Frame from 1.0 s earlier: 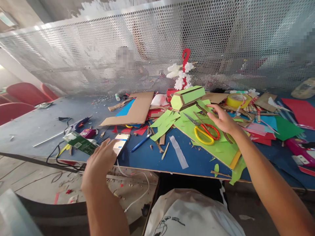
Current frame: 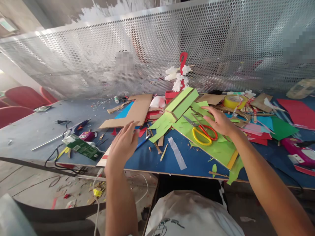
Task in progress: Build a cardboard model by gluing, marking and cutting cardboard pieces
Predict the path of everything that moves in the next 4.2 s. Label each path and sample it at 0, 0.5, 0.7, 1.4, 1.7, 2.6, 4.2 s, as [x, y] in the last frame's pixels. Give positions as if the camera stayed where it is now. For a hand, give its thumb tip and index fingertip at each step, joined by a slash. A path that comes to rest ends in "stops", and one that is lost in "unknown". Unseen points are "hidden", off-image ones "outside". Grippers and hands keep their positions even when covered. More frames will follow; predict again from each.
green hexagonal cardboard model with handle: [184, 104] [202, 87] [207, 84] [210, 91] [204, 100] [231, 79] [241, 79]
small brown cardboard scrap: [212, 100] [212, 100] [212, 100] [212, 100] [212, 100] [212, 100] [208, 87]
left hand: [136, 130]/[139, 122] [170, 107]/[173, 105] [179, 108]/[181, 107] unknown
right hand: [204, 117]/[200, 108] [219, 107]/[218, 95] [223, 105]/[224, 93] [226, 106]/[226, 101] [223, 110]/[221, 104] [238, 107]/[238, 93] [251, 105]/[250, 94]

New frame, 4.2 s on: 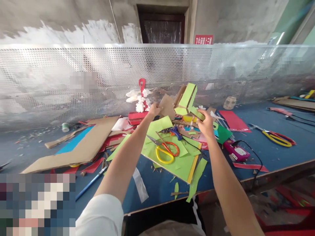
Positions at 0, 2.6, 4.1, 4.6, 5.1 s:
green hexagonal cardboard model with handle: [187, 100] [155, 123] [164, 103] [159, 121] [160, 119]
large notched brown cardboard sheet: [89, 144] [89, 144] [89, 144] [88, 141] [81, 143]
translucent plastic strip: [140, 185] [140, 185] [148, 149] [148, 145] [148, 145]
left hand: [165, 109]/[160, 107] [149, 123]/[153, 122] [160, 117]/[165, 114] [117, 134]/[113, 132] [114, 135]/[109, 131]
right hand: [198, 119]/[196, 111] [133, 95]/[142, 97] [187, 99]/[184, 95] [179, 111]/[176, 111] [180, 110]/[177, 109]

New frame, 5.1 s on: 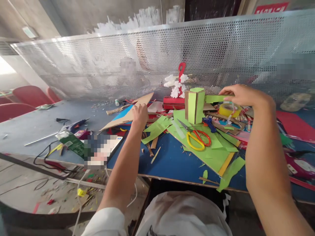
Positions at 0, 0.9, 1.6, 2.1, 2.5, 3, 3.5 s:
green hexagonal cardboard model with handle: [196, 106] [201, 102] [215, 100] [214, 95] [197, 109] [187, 105] [202, 99]
large notched brown cardboard sheet: [129, 114] [148, 117] [163, 92] [163, 105] [163, 109] [163, 116] [166, 116]
left hand: [153, 112]/[149, 109] [153, 115]/[145, 114] [168, 94]/[159, 100] [173, 107]/[168, 109] unknown
right hand: [224, 98]/[219, 96] [228, 98]/[223, 94] [241, 106]/[237, 105] [239, 98]/[240, 97] [218, 103]/[224, 102] [201, 95]/[211, 96] [214, 96]/[220, 97]

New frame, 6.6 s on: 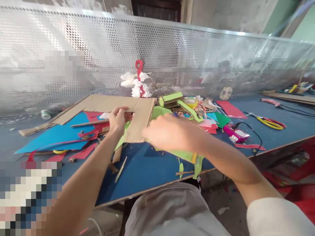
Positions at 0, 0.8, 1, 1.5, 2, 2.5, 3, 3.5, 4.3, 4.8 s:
large notched brown cardboard sheet: [112, 105] [104, 103] [104, 102] [104, 100] [109, 94] [117, 89] [76, 86] [69, 100] [73, 99] [77, 97]
scissors with yellow and orange handles: [167, 135] [167, 135] [167, 135] [167, 135] [167, 135] [167, 135] [166, 136] [164, 124] [168, 118] [170, 117]
left hand: [126, 111]/[127, 108] [126, 110]/[126, 103] [125, 110]/[126, 103] [124, 106]/[125, 101] [131, 101]/[126, 98] [151, 113]/[149, 110] [138, 107]/[133, 101] [127, 103]/[123, 102] [131, 104]/[125, 102] [133, 106]/[129, 103]
right hand: [159, 132]/[159, 134] [179, 121]/[179, 120] [180, 120]/[180, 120] [179, 118]/[183, 115] [155, 117]/[161, 118] [153, 116]/[159, 118] [165, 138]/[164, 129] [160, 129]/[160, 120] [162, 119]/[159, 113] [165, 122]/[161, 107]

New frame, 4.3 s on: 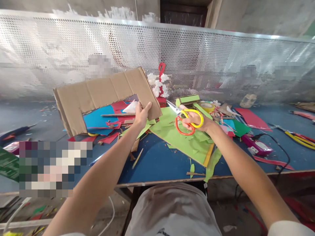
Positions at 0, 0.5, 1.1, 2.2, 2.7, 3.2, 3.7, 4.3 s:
large notched brown cardboard sheet: [108, 93] [111, 92] [112, 91] [106, 87] [111, 89] [110, 86] [115, 88] [115, 86]
scissors with yellow and orange handles: [186, 118] [188, 117] [198, 112] [178, 123] stops
left hand: [151, 102]/[146, 100] [153, 104]/[149, 101] [154, 104]/[150, 101] [153, 96]/[148, 94] [154, 95]/[150, 95] [157, 97]/[152, 95] [158, 98]/[154, 97] [162, 102]/[158, 99]
right hand: [180, 118]/[177, 113] [181, 122]/[178, 107] [190, 103]/[186, 116] [167, 121]/[176, 125] [167, 118]/[174, 126] [166, 117]/[174, 125] [167, 115]/[172, 125] [168, 114]/[174, 124]

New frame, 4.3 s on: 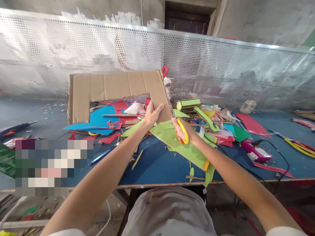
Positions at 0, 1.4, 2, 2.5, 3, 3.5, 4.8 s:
large notched brown cardboard sheet: [119, 88] [128, 89] [130, 90] [120, 88] [124, 91] [125, 92] hidden
left hand: [164, 104]/[160, 101] [169, 106]/[164, 104] [159, 97]/[152, 99] [165, 101]/[158, 100] [165, 101]/[157, 103] [166, 103]/[158, 104] unknown
right hand: [170, 117]/[174, 127] [174, 114]/[176, 128] [172, 116]/[174, 127] [175, 113]/[176, 126] stops

